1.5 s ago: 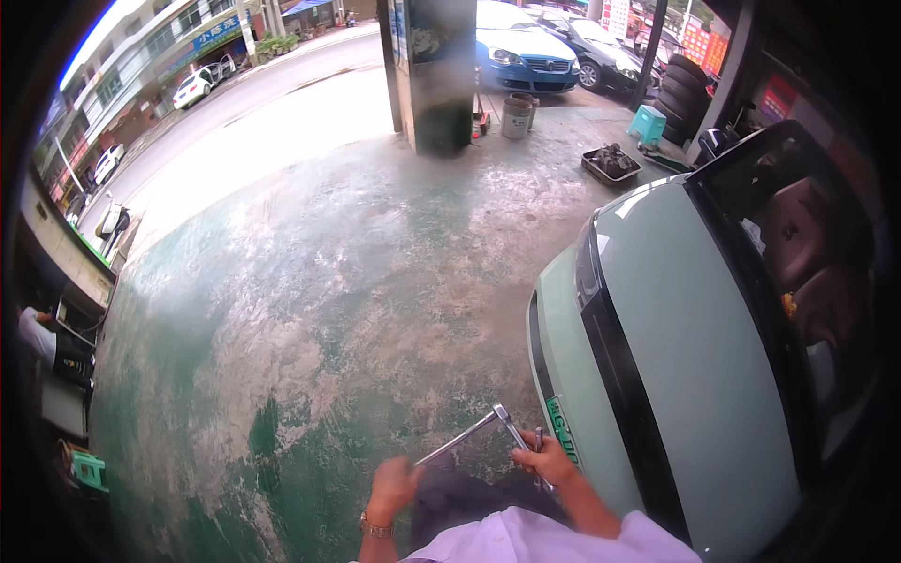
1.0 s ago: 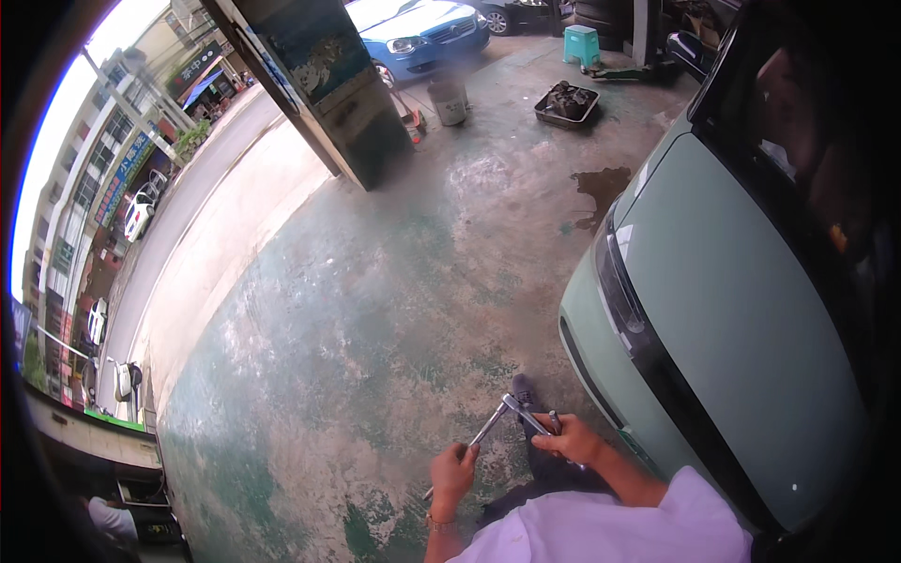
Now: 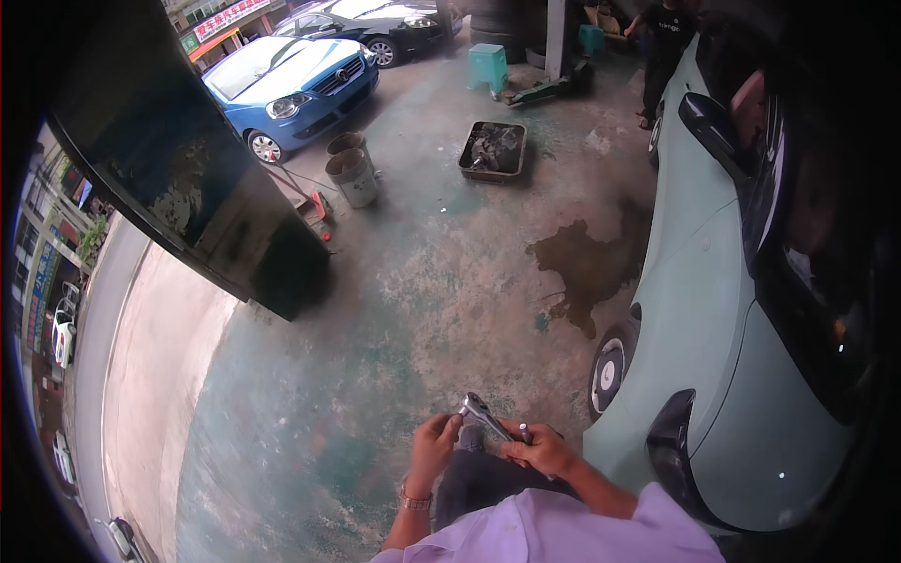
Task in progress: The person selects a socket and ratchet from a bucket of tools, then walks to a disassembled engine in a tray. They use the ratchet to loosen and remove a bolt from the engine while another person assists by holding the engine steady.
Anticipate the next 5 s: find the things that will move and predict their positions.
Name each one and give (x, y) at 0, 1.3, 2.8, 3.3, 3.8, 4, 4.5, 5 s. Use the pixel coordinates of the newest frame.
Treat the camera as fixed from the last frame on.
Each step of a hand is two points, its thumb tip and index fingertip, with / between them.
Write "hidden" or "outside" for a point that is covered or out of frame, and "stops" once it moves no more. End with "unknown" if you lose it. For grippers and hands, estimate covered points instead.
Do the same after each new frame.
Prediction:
chrome ratchet wrench with extension bars: (476, 407) (494, 140) (509, 109) (508, 114) (514, 121) stops
left hand: (458, 420)/(461, 425) (484, 137)/(485, 144) (509, 98)/(505, 107) (509, 104)/(504, 111) (516, 114)/(510, 119) (517, 114)/(510, 119) (518, 114)/(512, 120) (523, 118)/(516, 124)
right hand: (505, 448)/(490, 427) (512, 152)/(505, 157) (504, 115)/(502, 120) (499, 119)/(497, 124) (507, 125)/(504, 130) stops

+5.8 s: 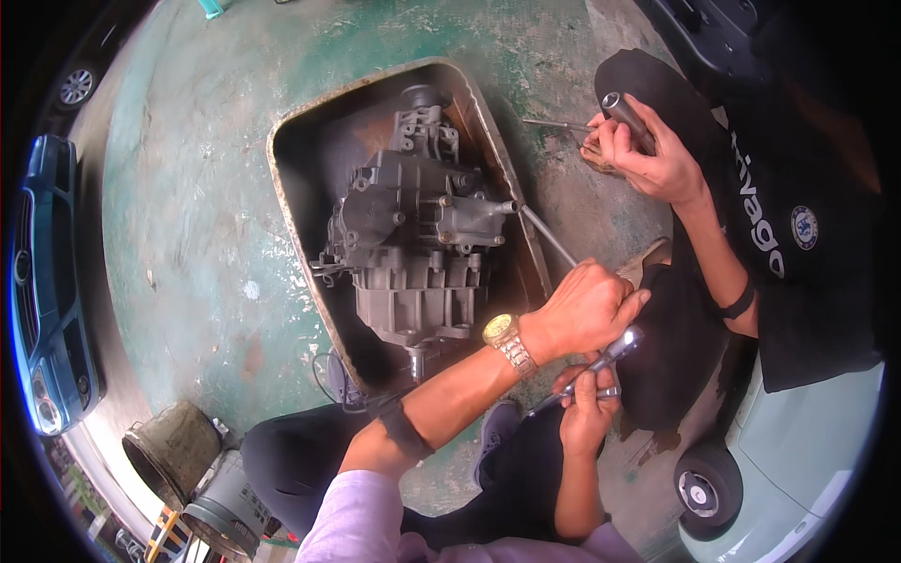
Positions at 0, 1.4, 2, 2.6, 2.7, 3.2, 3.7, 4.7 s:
chrome ratchet wrench with extension bars: (625, 343) (657, 238) (655, 272) (679, 307) (673, 332) (620, 349) (617, 354) (614, 387)
short chrome socket: (505, 207) (506, 230) (507, 231) (519, 231) stops
left hand: (644, 298)/(614, 311) (626, 231)/(623, 221) (619, 259)/(616, 245) (639, 295)/(635, 282) (633, 319)/(629, 307) (583, 346)/(582, 331) (586, 349)/(581, 341) (554, 284)/(548, 261)
right hand: (588, 373)/(587, 349) (646, 283)/(637, 267) (632, 302)/(623, 282) (664, 356)/(650, 332) (658, 380)/(642, 357) (611, 394)/(598, 374) (608, 383)/(596, 363) (596, 402)/(608, 370)

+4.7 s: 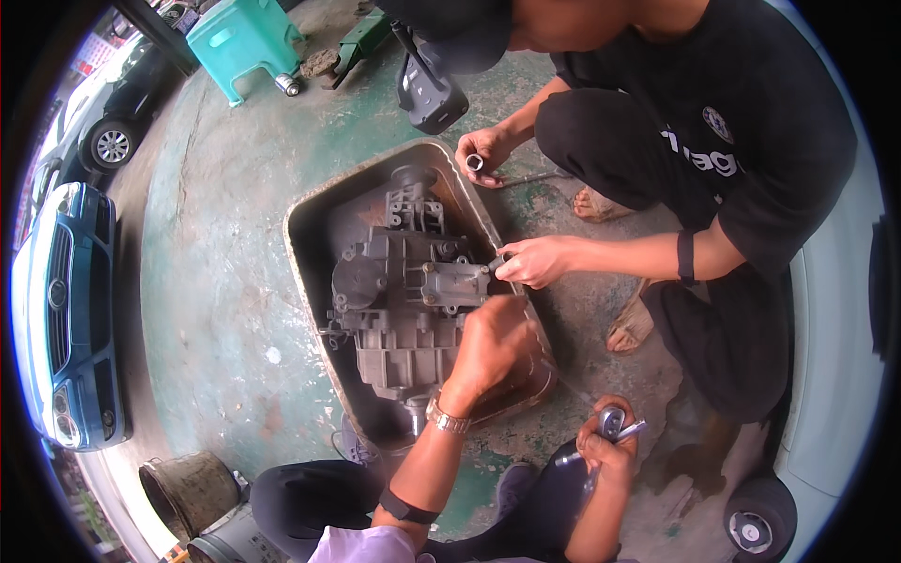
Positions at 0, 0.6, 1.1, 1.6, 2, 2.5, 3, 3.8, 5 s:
chrome ratchet wrench with extension bars: (610, 422) (622, 437) (621, 432) (620, 428) (620, 425) (619, 429) (620, 428) stops
short chrome socket: (474, 162) (474, 162) (474, 162) (473, 227) (455, 295) (418, 264) (426, 252) (438, 262) (431, 260)
left hand: (529, 324)/(521, 303) (468, 201)/(451, 191) (458, 269)/(436, 257) (463, 231)/(466, 223) (429, 295)/(456, 292) (422, 261)/(415, 259) (427, 260)/(420, 251) (430, 271)/(427, 262) (426, 271)/(424, 261)
right hand: (588, 440)/(602, 406) (602, 451)/(615, 419) (602, 446)/(614, 413) (600, 444)/(613, 411) (603, 438)/(614, 408) (600, 441)/(613, 410) (601, 440)/(611, 411) (607, 435)/(613, 408) (611, 433)/(618, 406)

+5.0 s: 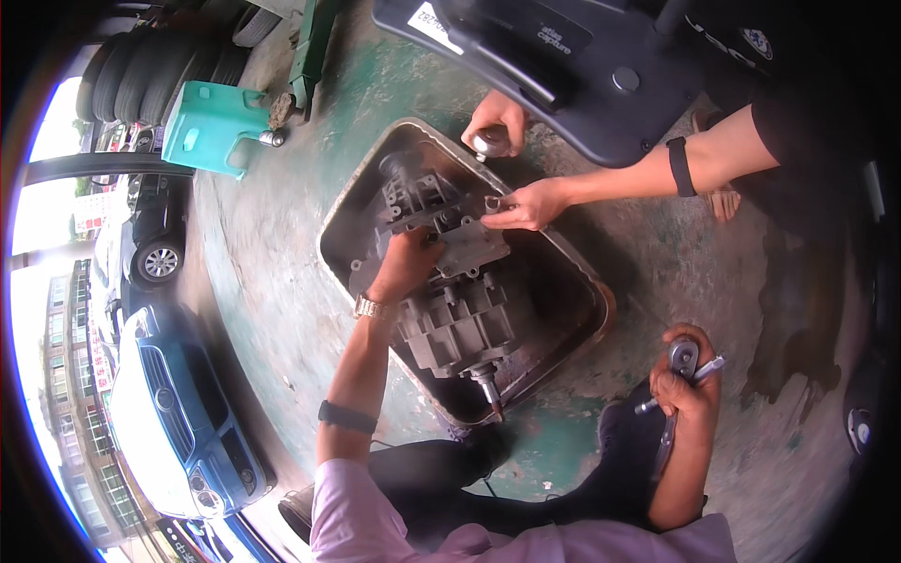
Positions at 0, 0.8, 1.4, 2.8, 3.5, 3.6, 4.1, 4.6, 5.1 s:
left hand: (439, 246)/(435, 236) (438, 248)/(436, 236) (427, 249)/(423, 220) (421, 272)/(405, 252) (428, 270)/(416, 251) (430, 268)/(419, 248) (443, 245)/(441, 232) (445, 249)/(436, 232) (393, 275)/(372, 256)
right hand: (661, 374)/(671, 334) (658, 369)/(668, 329) (661, 363)/(672, 324) stops

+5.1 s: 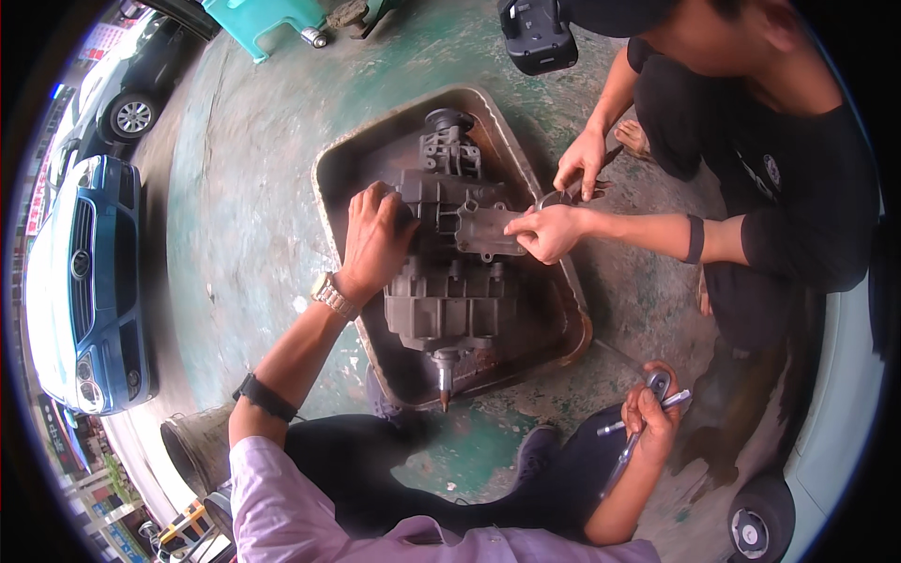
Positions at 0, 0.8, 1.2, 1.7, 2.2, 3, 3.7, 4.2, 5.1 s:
chrome ratchet wrench with extension bars: (656, 386) (659, 384) (657, 383) (655, 382) (588, 369) (575, 388) stops
left hand: (409, 223)/(401, 194) (419, 218)/(405, 194) (418, 218)/(405, 199) (419, 222)/(388, 202) (423, 216)/(392, 206) (403, 205)/(378, 203) (408, 204)/(386, 210) (411, 210)/(395, 211) (408, 206)/(397, 208)
right hand: (645, 392)/(652, 365) (655, 391)/(662, 362) (653, 389)/(659, 361) (650, 387)/(657, 360) (577, 368)/(591, 359) (503, 314)/(537, 307) (525, 297)/(540, 305) (524, 304)/(523, 318) (518, 304)/(521, 321)

